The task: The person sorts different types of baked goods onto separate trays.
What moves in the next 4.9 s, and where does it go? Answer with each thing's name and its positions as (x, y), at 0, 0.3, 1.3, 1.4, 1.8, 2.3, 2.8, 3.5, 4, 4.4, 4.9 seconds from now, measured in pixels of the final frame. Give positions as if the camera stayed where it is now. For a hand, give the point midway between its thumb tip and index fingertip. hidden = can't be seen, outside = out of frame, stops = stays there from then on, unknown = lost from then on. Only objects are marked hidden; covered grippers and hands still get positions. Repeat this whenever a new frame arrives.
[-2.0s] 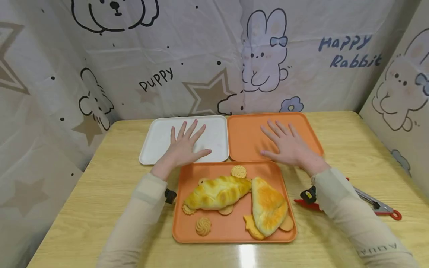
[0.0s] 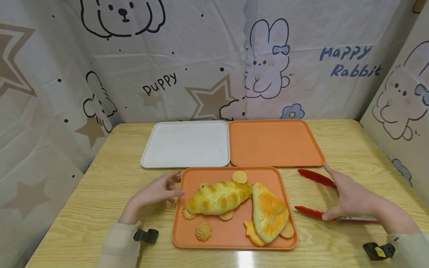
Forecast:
red-tipped metal tongs: (337, 203) (337, 203) (341, 202) (341, 202) (335, 189) (316, 179) (282, 178) (257, 182) (255, 182) (251, 181) (252, 179)
long ridged bread roll: (219, 198) (219, 198) (219, 198) (219, 198) (219, 198) (219, 198) (219, 198) (219, 198) (219, 197) (218, 196) (218, 187)
right hand: (318, 185) (322, 193) (336, 199) (336, 199) (331, 192) (315, 179) (282, 176) (257, 181) (254, 181) (251, 181) (252, 175)

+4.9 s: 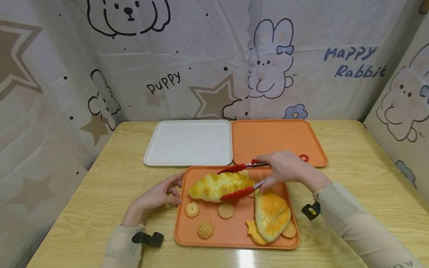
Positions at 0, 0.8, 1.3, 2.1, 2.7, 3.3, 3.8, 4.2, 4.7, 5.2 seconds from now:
red-tipped metal tongs: (257, 176) (255, 157) (249, 145) (241, 137) (234, 134) (232, 134) (236, 132) (239, 132) (248, 137) (256, 143)
long ridged bread roll: (221, 186) (217, 160) (215, 144) (212, 134) (210, 131) stops
right hand: (255, 175) (253, 158) (248, 147) (240, 141) (236, 138) (234, 138) (237, 133) (240, 130) (249, 137) (257, 144)

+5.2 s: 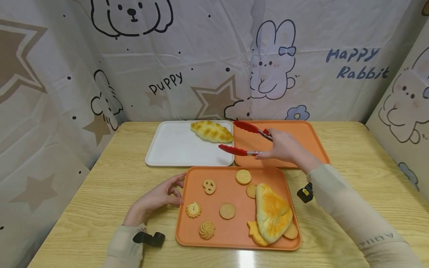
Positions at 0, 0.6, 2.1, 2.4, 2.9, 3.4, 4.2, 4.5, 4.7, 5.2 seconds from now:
red-tipped metal tongs: (258, 144) (268, 154) (301, 195) (307, 205) (312, 212) (309, 213) (306, 204) (304, 203) (307, 206) (307, 212)
triangular pastry: (272, 212) (272, 212) (272, 212) (272, 212) (272, 212) (271, 212) (268, 205) stops
right hand: (259, 145) (270, 159) (301, 195) (308, 204) (312, 211) (310, 212) (307, 204) (305, 203) (308, 206) (308, 214)

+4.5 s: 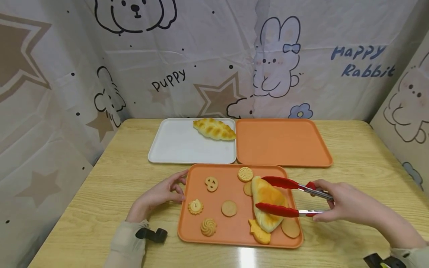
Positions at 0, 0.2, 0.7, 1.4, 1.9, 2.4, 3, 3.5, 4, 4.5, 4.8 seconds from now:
red-tipped metal tongs: (307, 202) (310, 205) (310, 211) (305, 208) (301, 192) (288, 171) (279, 161) (280, 177) (277, 176) (273, 174) (269, 162)
triangular pastry: (269, 203) (270, 203) (272, 204) (269, 204) (264, 191) (254, 174) (246, 168) (246, 168) (245, 168) (240, 167) (236, 158)
right hand: (308, 201) (311, 205) (310, 212) (307, 211) (302, 195) (291, 176) (280, 167) (281, 181) (280, 180) (278, 177) (273, 168)

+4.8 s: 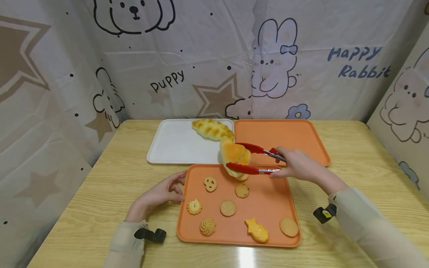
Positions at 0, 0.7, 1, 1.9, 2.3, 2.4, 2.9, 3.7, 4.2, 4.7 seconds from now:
red-tipped metal tongs: (267, 162) (243, 148) (234, 146) (215, 145) (215, 146) (215, 145) (219, 143) (234, 149) (247, 157) (261, 164)
triangular pastry: (235, 158) (215, 145) (205, 145) (191, 143) stops
right hand: (271, 168) (245, 151) (235, 148) (216, 147) (215, 145) (215, 145) (219, 144) (234, 151) (247, 157) (261, 168)

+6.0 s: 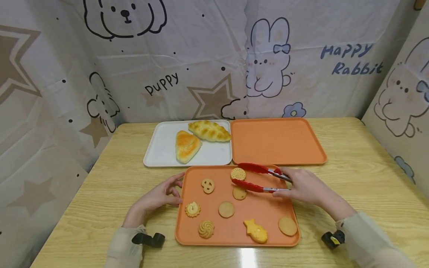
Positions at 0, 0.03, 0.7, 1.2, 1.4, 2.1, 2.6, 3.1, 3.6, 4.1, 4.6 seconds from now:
red-tipped metal tongs: (271, 181) (271, 181) (272, 176) (274, 166) (274, 162) (269, 146) (266, 142) (267, 142) (271, 145) (277, 155) (279, 166)
round patterned biscuit: (238, 174) (238, 174) (238, 167) (243, 156) (244, 152) (244, 135) stops
right hand: (272, 182) (272, 182) (275, 181) (276, 169) (276, 166) (270, 149) (267, 142) (268, 144) (272, 146) (279, 159) (280, 171)

